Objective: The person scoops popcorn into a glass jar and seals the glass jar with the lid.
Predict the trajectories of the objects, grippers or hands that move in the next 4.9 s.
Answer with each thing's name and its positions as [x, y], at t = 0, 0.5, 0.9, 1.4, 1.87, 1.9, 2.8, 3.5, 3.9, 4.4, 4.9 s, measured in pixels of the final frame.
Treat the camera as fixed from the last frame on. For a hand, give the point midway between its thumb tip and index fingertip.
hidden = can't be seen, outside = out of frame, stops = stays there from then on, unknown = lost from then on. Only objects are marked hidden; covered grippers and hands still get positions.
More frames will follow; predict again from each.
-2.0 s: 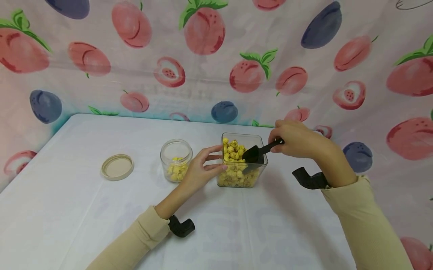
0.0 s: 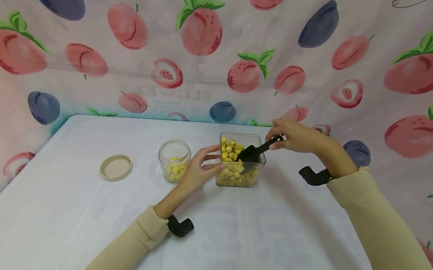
black plastic scoop: [255, 152] [256, 150] [256, 154] [254, 159] [250, 160] [250, 160] [256, 151] [253, 152] [255, 151] [256, 152] [260, 152]
right hand: [268, 147] [268, 145] [269, 150] [265, 156] [263, 158] [263, 158] [273, 152] [270, 153] [272, 152] [273, 153] [278, 153]

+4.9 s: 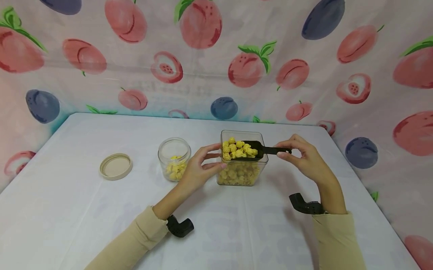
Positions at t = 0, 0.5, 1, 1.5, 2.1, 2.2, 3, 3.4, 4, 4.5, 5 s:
black plastic scoop: [259, 150] [257, 150] [251, 148] [252, 146] [255, 143] [255, 143] [251, 139] [251, 138] [243, 135] [236, 133] [226, 135]
left hand: [224, 154] [224, 152] [224, 150] [223, 151] [220, 148] [218, 146] [194, 128] [181, 128] [167, 143] [167, 154] [168, 153]
right hand: [278, 152] [275, 152] [269, 150] [270, 148] [272, 145] [272, 145] [270, 142] [269, 141] [264, 139] [257, 137] [246, 137]

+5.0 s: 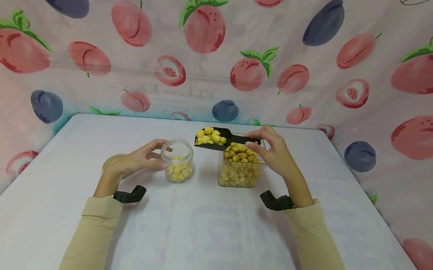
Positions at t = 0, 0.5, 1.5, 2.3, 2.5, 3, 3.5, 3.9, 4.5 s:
black plastic scoop: [227, 139] [217, 138] [206, 142] [204, 141] [203, 140] [203, 140] [219, 137] [239, 137] [251, 135]
right hand: [247, 141] [236, 139] [224, 140] [220, 137] [219, 137] [220, 137] [240, 137] [260, 138] [272, 137]

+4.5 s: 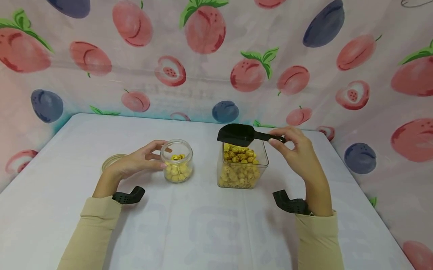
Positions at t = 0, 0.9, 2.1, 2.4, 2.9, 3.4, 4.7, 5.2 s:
black plastic scoop: [250, 135] [256, 135] [264, 138] [266, 137] [269, 141] [264, 146] [262, 146] [256, 150]
left hand: [170, 156] [169, 130] [222, 155] stops
right hand: [270, 138] [277, 139] [281, 140] [284, 136] [281, 128] [274, 128] [263, 131] [257, 132]

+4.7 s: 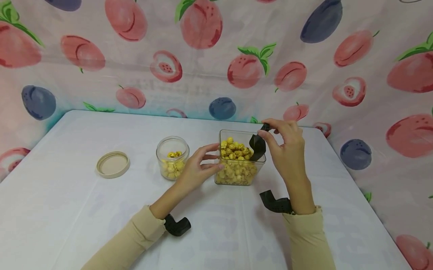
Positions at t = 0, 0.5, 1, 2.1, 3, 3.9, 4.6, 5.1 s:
black plastic scoop: [259, 143] [254, 147] [254, 143] [255, 148] [256, 151] [252, 153] [253, 154] [256, 152]
right hand: [261, 128] [254, 129] [266, 127] [275, 135] [277, 142] [274, 149] [270, 153] [275, 153]

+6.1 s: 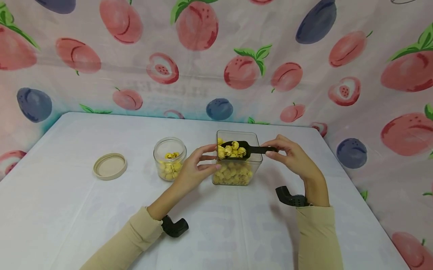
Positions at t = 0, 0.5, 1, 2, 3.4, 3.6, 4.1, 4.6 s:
black plastic scoop: [248, 149] [252, 146] [253, 144] [243, 138] [225, 137] [223, 138] [214, 142] [205, 145]
right hand: [265, 151] [269, 149] [271, 147] [264, 142] [246, 142] [244, 142] [234, 146] [224, 148]

